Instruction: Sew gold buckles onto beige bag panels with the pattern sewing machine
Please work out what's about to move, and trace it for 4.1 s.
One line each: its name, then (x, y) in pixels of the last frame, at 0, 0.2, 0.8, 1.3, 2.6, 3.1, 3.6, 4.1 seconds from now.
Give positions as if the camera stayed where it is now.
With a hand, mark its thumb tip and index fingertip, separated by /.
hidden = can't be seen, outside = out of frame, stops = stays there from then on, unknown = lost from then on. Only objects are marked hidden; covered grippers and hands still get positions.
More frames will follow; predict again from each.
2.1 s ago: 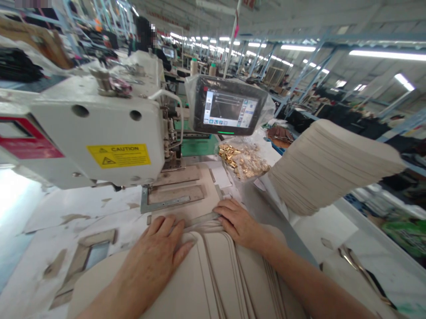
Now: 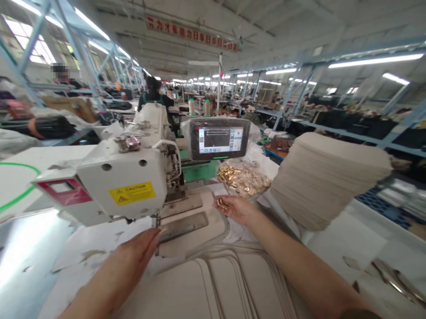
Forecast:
gold buckle: (221, 205) (215, 209) (216, 217) hidden (199, 217) (206, 215) (206, 209) (204, 209)
beige strap: hidden (190, 224) (204, 217) hidden (195, 218) (200, 216) (192, 212) (190, 213)
right hand: (219, 199)/(219, 199) (216, 209)/(213, 203) (208, 212)/(210, 209) (205, 208)/(201, 216) (206, 227)/(196, 212) (205, 215)/(208, 222) (197, 208)/(200, 211) (194, 207)/(196, 214)

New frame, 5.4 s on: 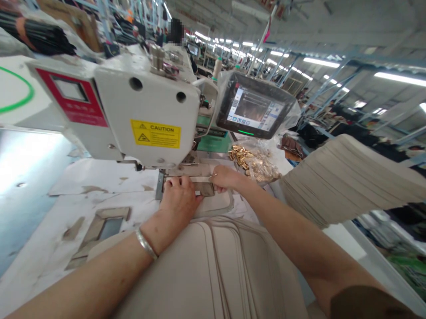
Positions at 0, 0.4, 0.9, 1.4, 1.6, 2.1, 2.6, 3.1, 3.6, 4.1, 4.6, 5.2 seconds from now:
left hand: (199, 196)/(188, 183) (199, 196)/(188, 183) (200, 196)/(188, 184) (200, 197)/(189, 184) (200, 196)/(189, 184) (200, 196)/(189, 184) (201, 197)/(189, 185) (200, 197)/(189, 185) (199, 196)/(189, 184) (198, 196)/(190, 182) (197, 195)/(190, 183) (211, 195)/(211, 186)
right hand: (211, 182)/(213, 189) (214, 177)/(217, 180) (215, 178)/(218, 174) (205, 176)/(216, 178) (202, 177)/(216, 179) (206, 175)/(217, 176) (207, 177)/(216, 179) (209, 180)/(218, 181) (211, 180)/(218, 182) (212, 180)/(221, 180) (210, 181)/(216, 185) (213, 183)/(216, 186)

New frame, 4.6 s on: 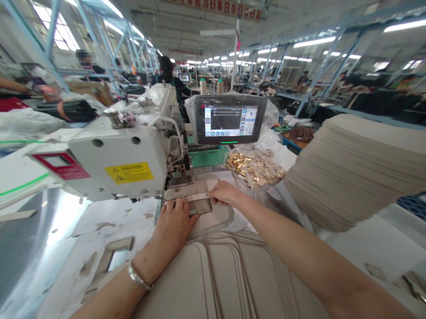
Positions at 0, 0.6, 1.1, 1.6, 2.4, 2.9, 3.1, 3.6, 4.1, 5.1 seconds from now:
beige bag panel: (198, 205) (198, 205) (198, 205) (198, 205) (198, 205) (198, 205) (198, 205) (198, 205) (193, 202) outside
gold buckle: (210, 195) (210, 195) (211, 195) (211, 196) (198, 196) (190, 196) (187, 196) (208, 193) (210, 191) hidden
beige strap: (194, 197) (199, 196) (190, 198) (190, 200) (156, 206) (152, 203) (164, 200) (187, 195) (188, 195) hidden
left hand: (194, 214)/(187, 202) (209, 211)/(209, 201) (178, 220)/(177, 205) (177, 220)/(175, 211) (146, 222)/(133, 222) (138, 220)/(129, 222) (147, 219)/(142, 219) (163, 223)/(164, 223) (174, 244)/(175, 242) (175, 254)/(177, 236)
right hand: (208, 196)/(212, 200) (210, 197)/(212, 201) (209, 196)/(214, 199) (211, 196)/(213, 200) (180, 203)/(182, 207) (177, 201)/(179, 203) (187, 198)/(188, 200) (207, 193)/(209, 195) (210, 193)/(211, 194) unknown

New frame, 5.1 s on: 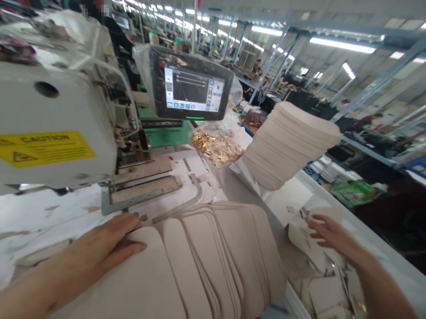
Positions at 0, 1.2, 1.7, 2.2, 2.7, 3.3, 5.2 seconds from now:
beige bag panel: hidden (205, 243) (213, 232) (180, 204) (155, 183) (157, 184) (160, 184)
fanned stack of beige panels: (166, 266) (156, 283) (146, 276) stops
left hand: (140, 241)/(140, 224) (163, 230)/(161, 231) (183, 255)/(184, 219) (160, 235)/(157, 213) (164, 240)/(152, 223) (158, 248)/(146, 242) (159, 241)/(135, 223)

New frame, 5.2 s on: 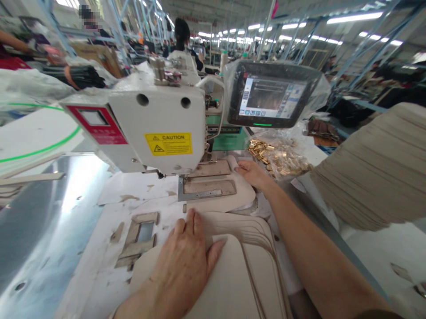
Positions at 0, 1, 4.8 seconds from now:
left hand: (218, 239)/(199, 214) (215, 232)/(201, 219) (95, 216)/(96, 212)
right hand: (236, 169)/(237, 174) (250, 219)/(243, 199) (256, 186)/(261, 183)

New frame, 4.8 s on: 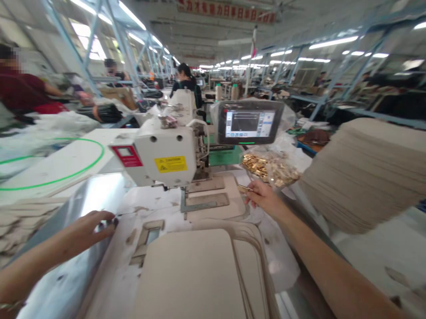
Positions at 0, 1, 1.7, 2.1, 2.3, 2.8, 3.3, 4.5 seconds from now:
gold buckle: (244, 190) (227, 203) (226, 203) (227, 211) (231, 205) (224, 189) (222, 187) (223, 186)
beige strap: (120, 214) hidden (222, 205) (224, 207) (224, 205) (217, 192) (212, 192) (209, 188)
right hand: (242, 194)/(248, 192) (231, 210)/(222, 197) (234, 213)/(226, 195) (226, 217)/(222, 209) (226, 209)/(226, 210) (219, 189)/(227, 193) (215, 188)/(221, 189) (216, 182)/(224, 183)

